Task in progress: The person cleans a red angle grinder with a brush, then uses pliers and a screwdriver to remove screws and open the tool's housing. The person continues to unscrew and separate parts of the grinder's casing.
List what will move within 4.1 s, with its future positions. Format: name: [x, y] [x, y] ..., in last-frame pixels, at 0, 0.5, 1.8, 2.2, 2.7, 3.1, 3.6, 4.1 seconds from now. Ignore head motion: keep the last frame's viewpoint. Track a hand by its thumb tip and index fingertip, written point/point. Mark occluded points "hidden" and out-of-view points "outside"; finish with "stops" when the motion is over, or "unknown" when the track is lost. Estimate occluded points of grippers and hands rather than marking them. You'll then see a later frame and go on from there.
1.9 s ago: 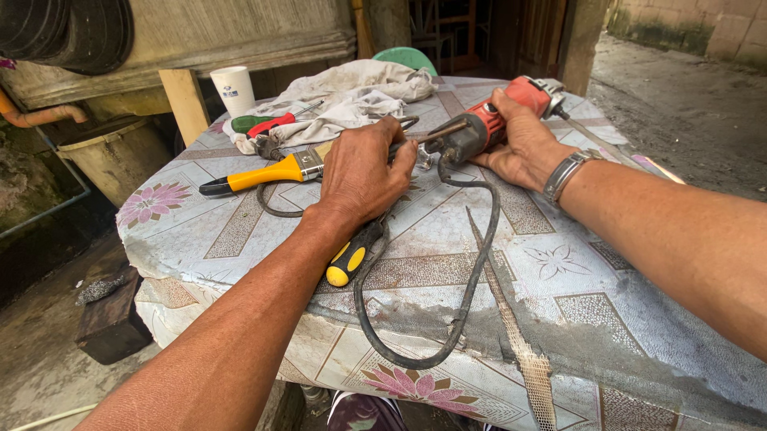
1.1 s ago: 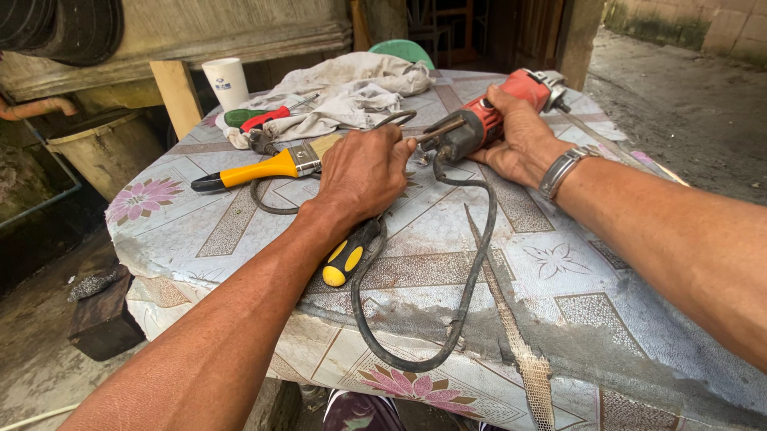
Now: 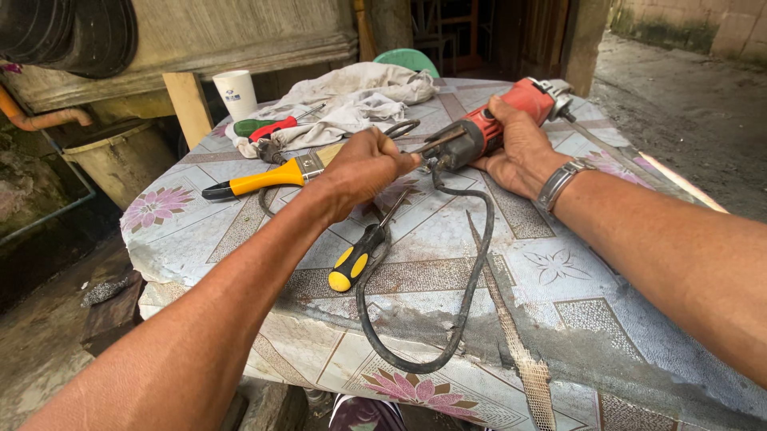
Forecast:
left hand: [418, 157]/[397, 161] [412, 155]/[393, 158] [408, 167]/[391, 176] [404, 146]/[395, 165] [401, 160]/[385, 151] [398, 142]/[399, 178] [395, 147]/[396, 164] [405, 158]/[388, 151]

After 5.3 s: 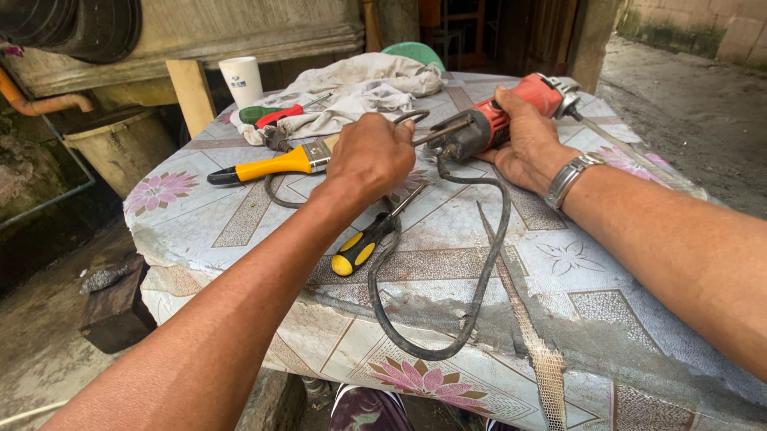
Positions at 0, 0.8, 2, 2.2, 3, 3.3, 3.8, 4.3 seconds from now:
red angle grinder: [503, 111] [479, 109] [477, 108] [478, 110] [477, 107] [488, 110] [501, 85] [508, 84]
black grinder end cap with cord: [461, 135] [437, 128] [436, 130] [435, 131] [442, 125] [448, 126] [481, 118] [485, 102]
long black-handled screwdriver: [419, 141] [392, 126] [390, 139] [387, 138] [434, 100] [366, 103] [386, 142] [388, 116]
left hand: [413, 129]/[400, 160] [385, 125]/[362, 139] [392, 141]/[371, 156] [390, 143]/[370, 162] [421, 121]/[416, 107] [377, 121]/[369, 128] [384, 162]/[369, 155] [384, 133]/[380, 125]
right hand: [504, 88]/[498, 105] [473, 81]/[462, 102] [475, 85]/[466, 101] [475, 85]/[468, 102] [475, 86]/[468, 100] [483, 86]/[476, 94] [518, 39]/[498, 66] [529, 41]/[509, 64]

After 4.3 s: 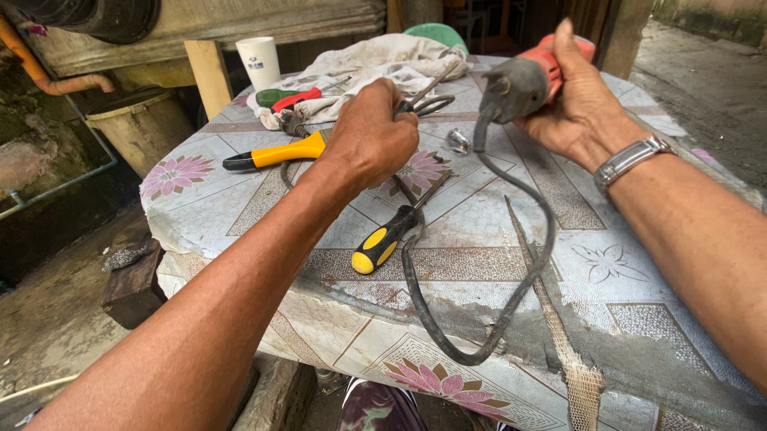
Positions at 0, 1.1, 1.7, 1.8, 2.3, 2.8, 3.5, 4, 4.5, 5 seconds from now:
red angle grinder: [542, 69] [563, 56] [560, 61] [558, 59] [540, 67] [533, 62] [524, 74] [521, 78] [518, 83] [509, 85]
black grinder end cap with cord: [515, 90] [531, 80] [523, 84] [520, 85] [506, 97] [503, 93] [493, 96] [492, 105] [494, 107] [484, 111]
long black-handled screwdriver: [411, 103] [458, 98] [459, 96] [455, 97] [447, 107] [446, 120] [442, 107] [425, 130] [433, 124] [421, 127]
yellow and black screwdriver: [386, 237] [386, 237] [386, 237] [386, 237] [386, 237] [401, 243] [419, 246] stops
left hand: [407, 121]/[402, 113] [454, 106]/[441, 115] [462, 102]/[443, 93] [454, 105]/[438, 97] [438, 119]/[429, 134] [438, 116]/[449, 142] [436, 112]/[419, 112] [435, 138]/[414, 138] [430, 109]/[421, 147] [419, 130]/[396, 134]
right hand: [568, 22]/[544, 47] [613, 25]/[555, 38] [603, 28]/[548, 43] [596, 27]/[543, 44] [560, 29]/[526, 49] [550, 32]/[521, 48] [521, 41]/[511, 62] [520, 45]/[510, 63] [518, 48]/[513, 65] [510, 49]/[499, 70]

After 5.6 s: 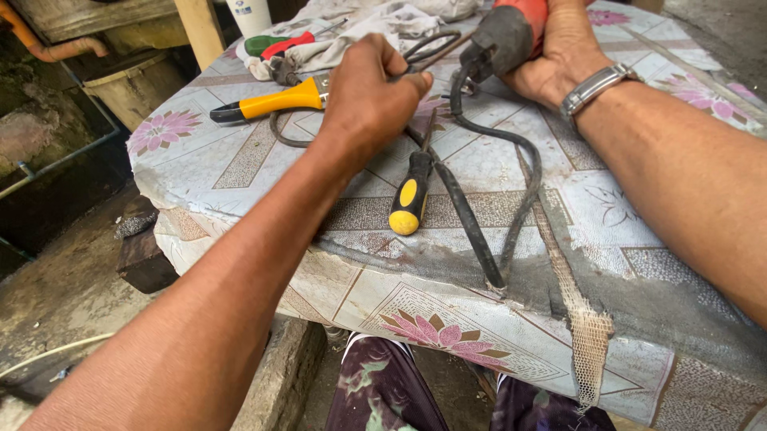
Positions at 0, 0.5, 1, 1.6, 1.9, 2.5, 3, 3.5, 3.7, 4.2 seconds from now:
red angle grinder: [525, 14] [530, 26] [523, 34] [520, 31] [517, 18] [514, 11] [524, 11] [524, 12] [528, 10] [530, 11]
long black-handled screwdriver: [417, 69] [425, 62] [422, 63] [419, 77] [426, 86] [416, 82] [421, 81] [422, 78] stops
left hand: [431, 69]/[400, 71] [421, 47]/[424, 77] [416, 59]/[400, 81] [421, 83]/[393, 90] [421, 61]/[431, 106] [412, 61]/[420, 109] [413, 63]/[418, 114] [417, 61]/[421, 109] [441, 74]/[410, 93] [442, 74]/[410, 70]
right hand: outside outside outside/[536, 2] outside/[518, 1] outside outside outside outside outside outside

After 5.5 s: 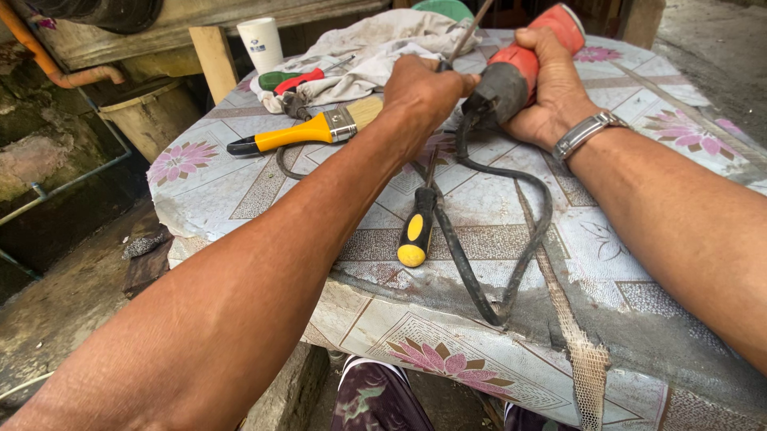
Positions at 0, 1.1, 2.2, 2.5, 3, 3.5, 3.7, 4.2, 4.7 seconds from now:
red angle grinder: [525, 60] [526, 67] [520, 61] [534, 58] [550, 57] [555, 57] [554, 57] [533, 58] [524, 57]
black grinder end cap with cord: [497, 93] [463, 100] [468, 85] [486, 74] [503, 75] [500, 80] [500, 79] [480, 90] [472, 108]
long black-handled screwdriver: [448, 62] [429, 73] [431, 65] [441, 50] [455, 63] [424, 90] [431, 88] [452, 82] [442, 89]
left hand: [475, 83]/[458, 93] [431, 93]/[426, 105] [434, 82]/[440, 91] [451, 68]/[454, 79] [466, 84]/[467, 96] [429, 110]/[415, 110] [480, 64]/[452, 117] [481, 100]/[451, 125] [466, 99]/[448, 122]
right hand: [520, 32]/[507, 49] [521, 32]/[511, 47] [529, 11]/[485, 41] [537, 10]/[484, 46] [541, 18]/[497, 50] [534, 19]/[506, 50] [533, 19]/[492, 45] [533, 13]/[487, 49] outside/[500, 37]

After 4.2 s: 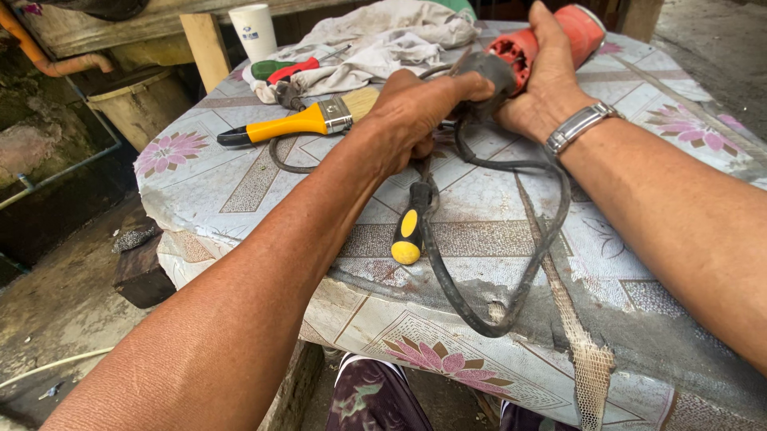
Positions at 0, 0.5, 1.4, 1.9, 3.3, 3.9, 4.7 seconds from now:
red angle grinder: [537, 48] [528, 47] [517, 51] [518, 50] [519, 35] [518, 44] [523, 47]
black grinder end cap with cord: [483, 79] [474, 99] [478, 99] [472, 99] [477, 82] [479, 93] [483, 94]
long black-handled screwdriver: [454, 71] [444, 78] [427, 89] [424, 91] [428, 86] [409, 60] [408, 134]
left hand: [484, 90]/[452, 116] [468, 89]/[449, 113] [457, 107]/[431, 120] [438, 115]/[424, 121] [478, 102]/[436, 113] [410, 73]/[406, 73] [411, 158]/[393, 127]
right hand: [538, 1]/[489, 38] outside/[503, 25] outside/[516, 27] outside/[514, 28] outside/[501, 15] outside/[507, 23] [529, 3]/[515, 25]

